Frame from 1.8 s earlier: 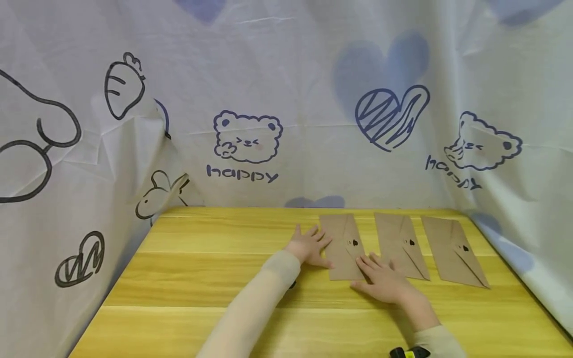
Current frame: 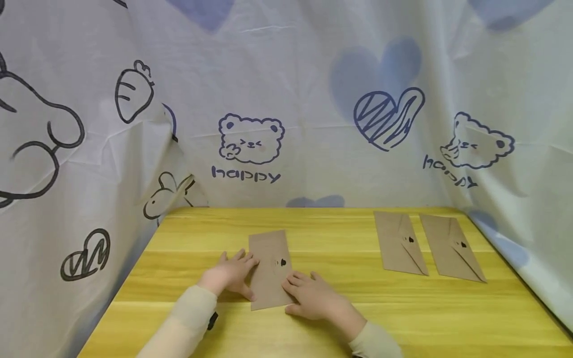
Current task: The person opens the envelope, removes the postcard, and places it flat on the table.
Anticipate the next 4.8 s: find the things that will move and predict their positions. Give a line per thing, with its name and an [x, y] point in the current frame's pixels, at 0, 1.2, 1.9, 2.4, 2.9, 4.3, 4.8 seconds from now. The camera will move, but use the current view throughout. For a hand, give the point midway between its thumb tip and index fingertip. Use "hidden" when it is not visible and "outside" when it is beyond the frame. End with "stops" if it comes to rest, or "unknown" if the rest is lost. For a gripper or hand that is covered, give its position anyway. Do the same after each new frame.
brown paper envelope: [270, 268] [212, 278] [193, 278] stops
left hand: [257, 273] [204, 284] [190, 284] [185, 284] stops
right hand: [281, 291] [225, 303] [200, 307] [192, 303] [187, 299] [216, 296] [213, 288]

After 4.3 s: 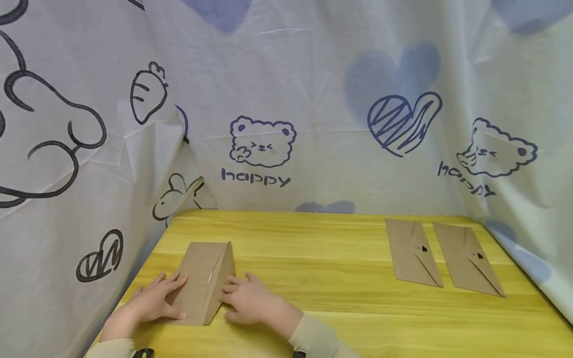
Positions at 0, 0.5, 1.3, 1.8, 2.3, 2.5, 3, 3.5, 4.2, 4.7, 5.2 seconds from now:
left hand: [192, 288] [191, 288] [210, 293] [211, 283] [212, 286] [210, 287] [208, 283] [211, 284] [212, 292] [210, 291] [208, 289]

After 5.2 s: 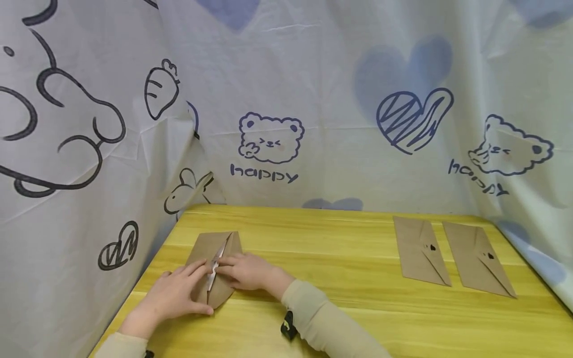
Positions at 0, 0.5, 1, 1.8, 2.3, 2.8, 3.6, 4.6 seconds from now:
white postcard with red stripe: [214, 271] [215, 269] [216, 270] [219, 269] [221, 272] [226, 274] stops
right hand: [223, 271] [221, 276] [220, 279] [223, 279] [223, 285] [234, 287] [238, 252] [239, 243]

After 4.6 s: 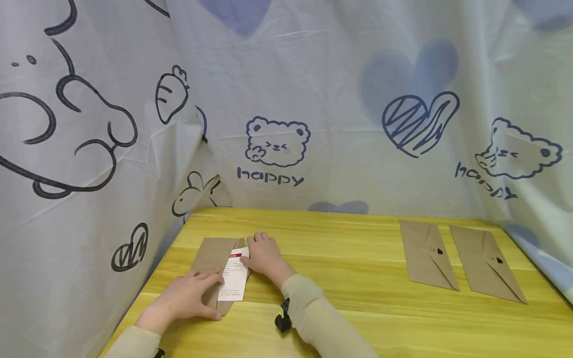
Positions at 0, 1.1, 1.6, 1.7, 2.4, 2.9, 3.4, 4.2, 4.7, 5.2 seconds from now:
white postcard with red stripe: [233, 275] [241, 275] [253, 275] [255, 275] [263, 274] [262, 278] stops
left hand: [225, 293] [226, 290] [226, 291] [226, 291] [224, 291] [220, 290] [221, 288] [248, 252] [286, 241] [317, 249]
right hand: [245, 245] [260, 246] [270, 247] [272, 247] [279, 248] [277, 249] [276, 252] [293, 243] [333, 246] [371, 256]

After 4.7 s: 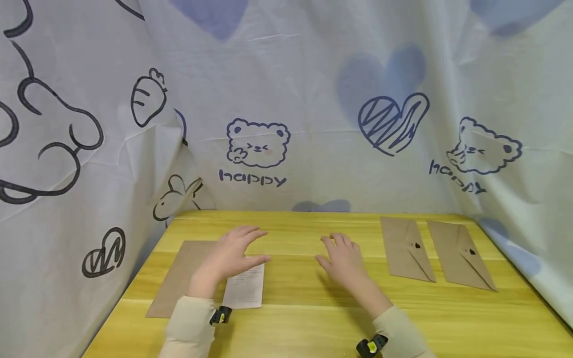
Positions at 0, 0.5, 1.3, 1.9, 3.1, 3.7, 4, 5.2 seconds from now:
brown paper envelope: [406, 248] [406, 248] [406, 248] [404, 247] [387, 252] [373, 254] [364, 256] [319, 276]
left hand: [268, 241] [298, 248] [349, 256] [378, 249] [375, 260] [362, 262] [353, 264] [310, 288]
right hand: [315, 244] [352, 252] [403, 252] [403, 262] [390, 268] [378, 271] [369, 275] [329, 299]

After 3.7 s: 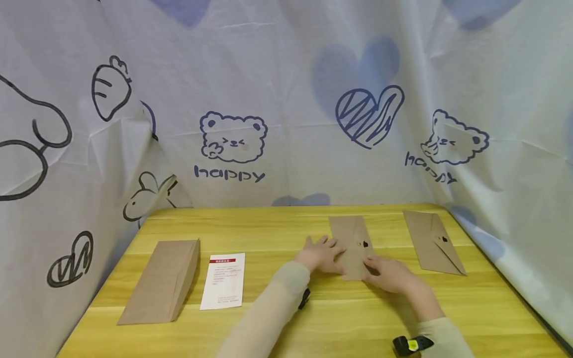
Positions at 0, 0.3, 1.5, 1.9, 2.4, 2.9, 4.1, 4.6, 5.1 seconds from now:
brown paper envelope: [352, 247] [343, 249] [299, 272] [290, 273] [281, 273] [280, 272] [280, 273] [282, 273] [285, 272]
left hand: [342, 255] [333, 258] [291, 284] [281, 285] [272, 284] stops
right hand: [357, 264] [349, 268] [310, 294] [300, 297] [290, 296] [284, 294] [287, 287] [303, 277] [312, 272]

